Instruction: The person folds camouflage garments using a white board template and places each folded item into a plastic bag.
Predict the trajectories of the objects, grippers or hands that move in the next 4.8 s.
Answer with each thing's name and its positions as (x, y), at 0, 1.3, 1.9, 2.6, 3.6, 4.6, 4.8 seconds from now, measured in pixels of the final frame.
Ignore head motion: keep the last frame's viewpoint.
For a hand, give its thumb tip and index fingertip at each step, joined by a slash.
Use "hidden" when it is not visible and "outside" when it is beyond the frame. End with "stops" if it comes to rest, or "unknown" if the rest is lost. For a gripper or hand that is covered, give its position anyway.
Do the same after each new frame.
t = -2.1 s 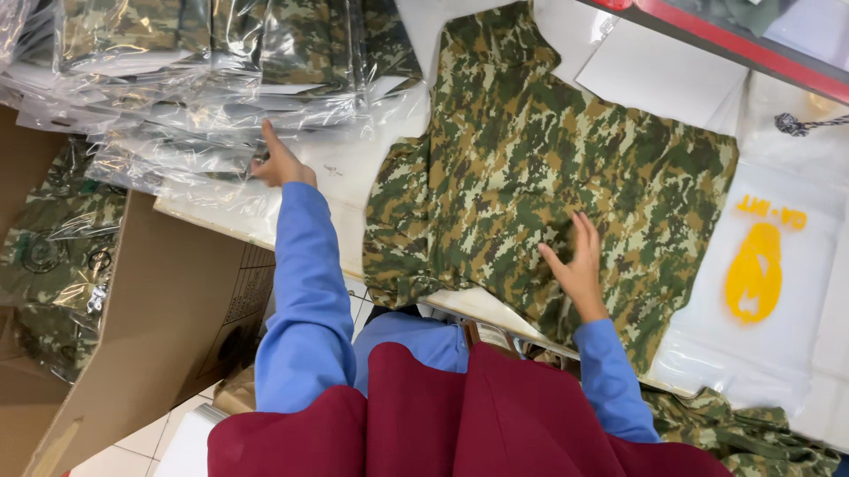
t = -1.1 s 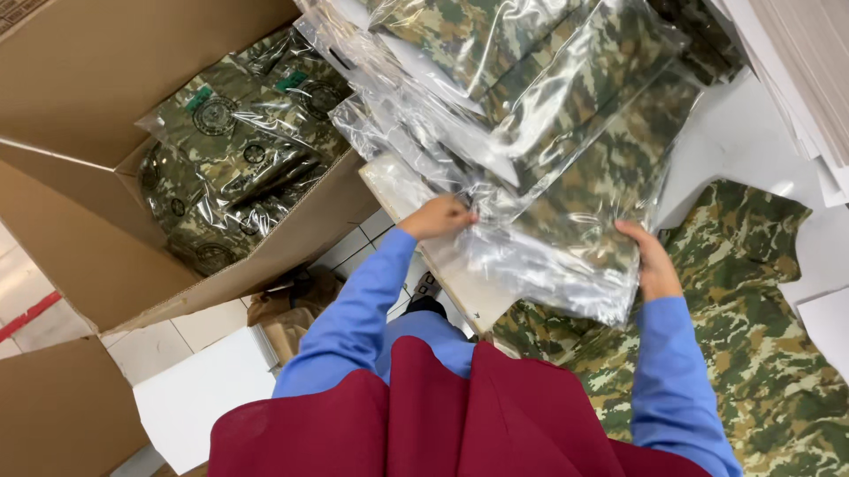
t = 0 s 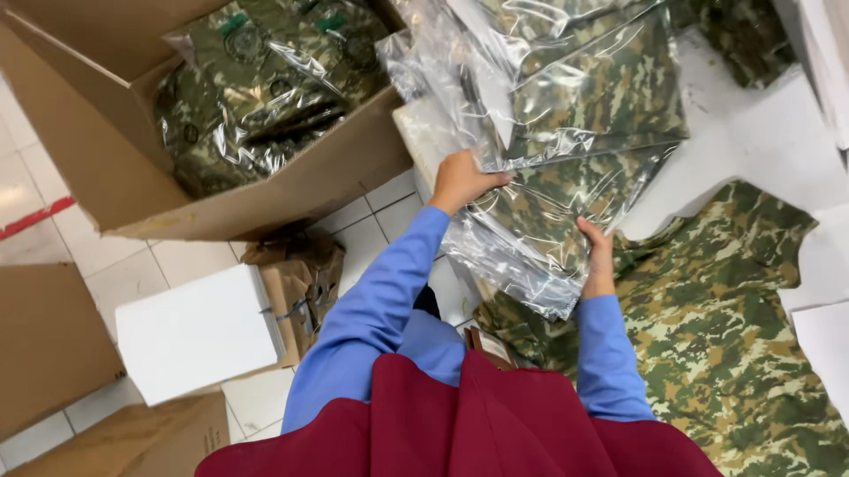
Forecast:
camouflage T-shirt: (716, 331) (716, 331) (716, 331) (716, 331) (825, 366) (807, 392) (807, 392)
bunch of bagged camouflage shirts: (570, 192) outside outside outside stops
left hand: (517, 190)/(486, 176) (507, 168)/(549, 91) (495, 44)/(500, 49) (543, 237)/(558, 198) (744, 181)/(794, 137) (682, 176)/(737, 146) outside
right hand: (578, 227)/(583, 223) outside (547, 62)/(597, 61) (642, 403)/(668, 397) unknown

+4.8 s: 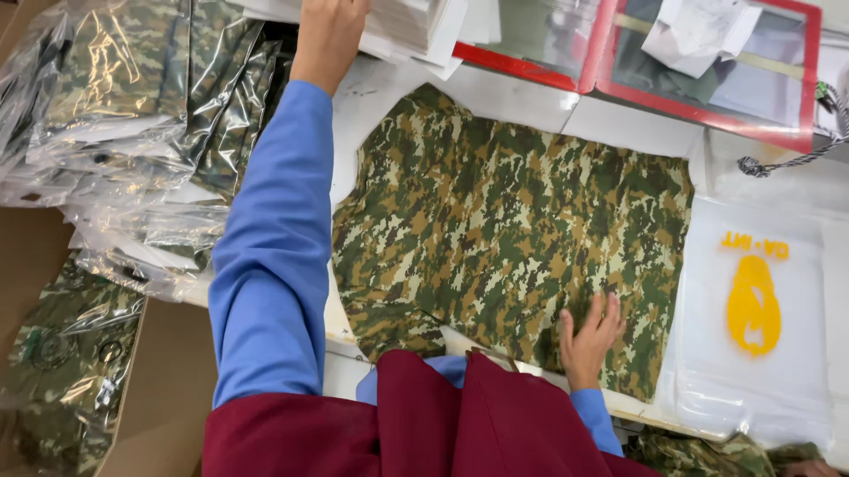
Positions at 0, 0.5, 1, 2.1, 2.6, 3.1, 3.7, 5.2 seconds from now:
camouflage T-shirt: (517, 238) (517, 238) (517, 238) (517, 238) (517, 238) (531, 238) (544, 236) (547, 222)
white folding board: hidden hidden hidden (434, 222) (426, 216) (426, 213) (402, 204) (402, 204)
left hand: (333, 14)/outside outside unknown
right hand: (569, 321)/(600, 302) (557, 321)/(578, 303) (546, 312)/(570, 294) (480, 257)/(518, 252) (475, 251)/(512, 245) (477, 255)/(477, 237) (477, 254)/(470, 249) (654, 195)/(664, 159)

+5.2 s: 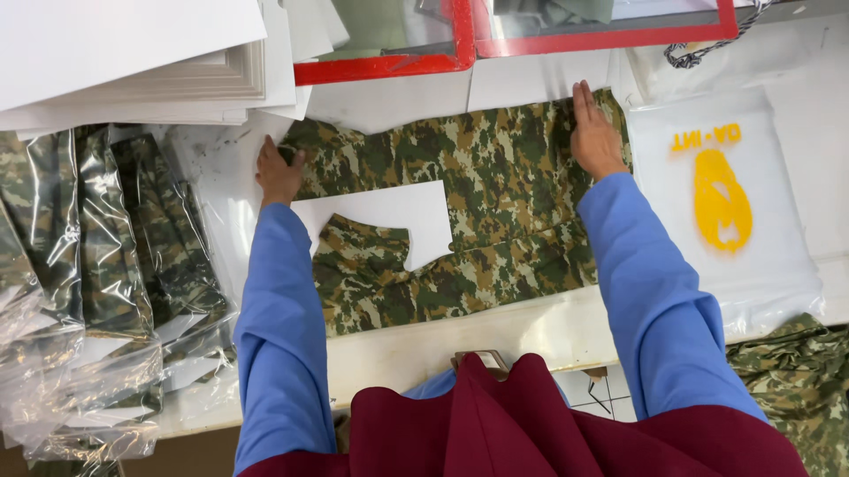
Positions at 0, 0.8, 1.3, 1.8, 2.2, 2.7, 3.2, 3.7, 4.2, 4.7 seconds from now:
camouflage T-shirt: (471, 219) (454, 250) (500, 234) (495, 237) (500, 243) (505, 242) (493, 239) stops
left hand: (302, 151)/(268, 134) (251, 249)/(255, 212) (319, 204)/(324, 198) (356, 291)/(347, 287) (354, 271)/(349, 274) (353, 266)/(345, 271) (355, 270)/(350, 274) (349, 268)/(348, 272) (345, 270)/(341, 271) (342, 270)/(340, 272)
right hand: (576, 131)/(573, 89) (613, 212)/(634, 206) (584, 204)/(596, 193) (416, 303)/(406, 289) (361, 270)/(344, 255) (360, 310)/(350, 276) (455, 91)/(440, 76) (374, 213)/(355, 213) (339, 256)/(330, 266) (339, 267)/(338, 271)

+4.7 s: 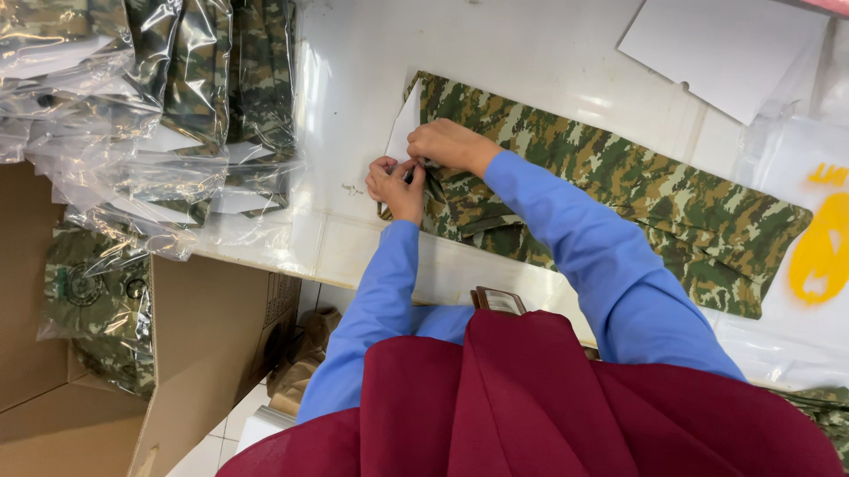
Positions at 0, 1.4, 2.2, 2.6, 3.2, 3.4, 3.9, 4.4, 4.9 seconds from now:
camouflage T-shirt: (590, 189) (469, 164) (514, 158) (516, 168) (526, 169) stops
white folding board: (405, 122) (387, 82) (504, 263) (494, 271) stops
clear plastic bag with yellow logo: (812, 256) (812, 256) (812, 256) (812, 256) (821, 255) outside (522, 131) (506, 148) (524, 138)
clear plastic bag with yellow logo: hidden hidden hidden hidden (815, 260) outside (530, 122) (836, 210) (747, 268)
left hand: (421, 163)/(418, 165) (399, 134)/(366, 123) (453, 232)/(430, 225) (431, 235)/(427, 225) (446, 233)/(431, 206) (504, 239)/(489, 205) (490, 234)/(489, 224) (424, 220)/(429, 220) (459, 201)/(440, 190)
right hand: (418, 159)/(418, 162) (419, 264)/(408, 239) (569, 209)/(574, 208) (609, 263)/(624, 240) (788, 270)/(777, 280) (844, 195)/(828, 214) (543, 173)/(537, 176) outside (536, 228)/(554, 200)

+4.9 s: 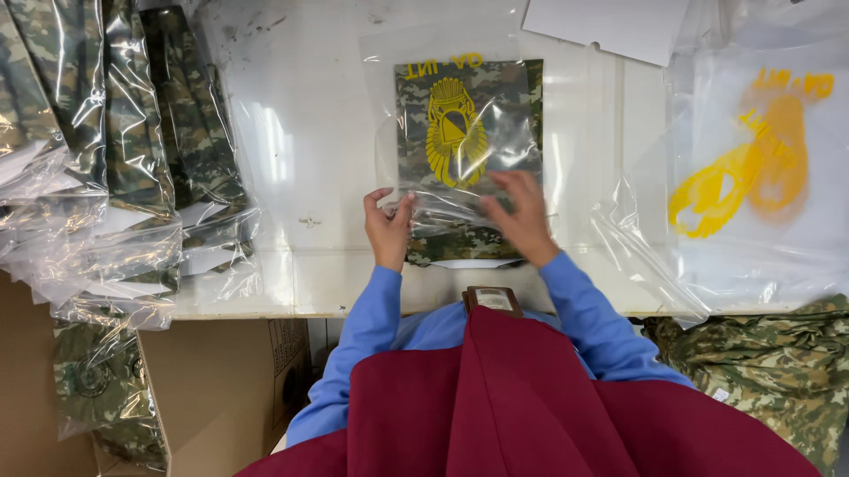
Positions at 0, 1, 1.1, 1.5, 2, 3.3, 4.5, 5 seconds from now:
camouflage T-shirt: (470, 159) (470, 159) (470, 159) (470, 159) (470, 159) (470, 159) (467, 198) (453, 198)
clear plastic bag with yellow logo: (455, 130) (466, 124) (458, 123) (467, 112) (436, 120) outside (338, 92) (394, 61)
left hand: (412, 203)/(393, 199) (394, 233)/(404, 220) (396, 222)/(413, 222) (426, 213)/(435, 186) (401, 221)/(403, 193) (378, 52)/(365, 22) (473, 112)/(475, 69) (515, 101)/(528, 82)
right hand: (488, 210)/(496, 180) (494, 198)/(498, 191) (495, 176)/(507, 163) (452, 217)/(452, 211) (505, 205)/(519, 179) (472, 15)/outside (511, 124)/(513, 113) (496, 135)/(494, 128)

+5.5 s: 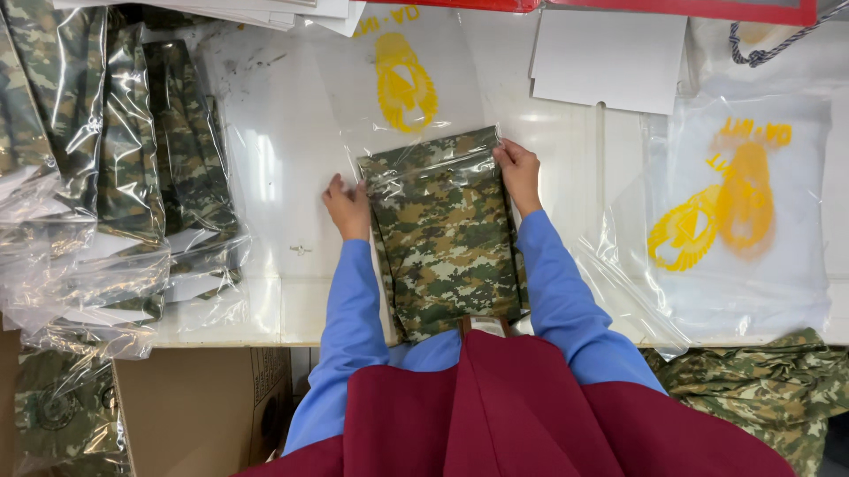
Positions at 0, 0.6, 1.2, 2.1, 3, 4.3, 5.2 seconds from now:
camouflage T-shirt: (444, 232) (449, 228) (484, 202) (433, 197) (341, 231) hidden hidden
white folding board: hidden hidden (460, 304) (449, 287) (319, 335) hidden hidden
clear plastic bag with yellow logo: (407, 90) (446, 169) (487, 195) (437, 208) (343, 245) hidden hidden
left hand: (361, 179)/(336, 173) (393, 280)/(387, 274) (413, 253)/(402, 244) (380, 304)/(337, 261) (335, 347)/(324, 344) (283, 241)/(247, 218) outside/(751, 455)
right hand: (495, 146)/(498, 137) (527, 266)/(531, 258) (536, 292)/(536, 304) (556, 272)/(548, 275) (414, 290)/(412, 266) (583, 396)/(587, 386) outside

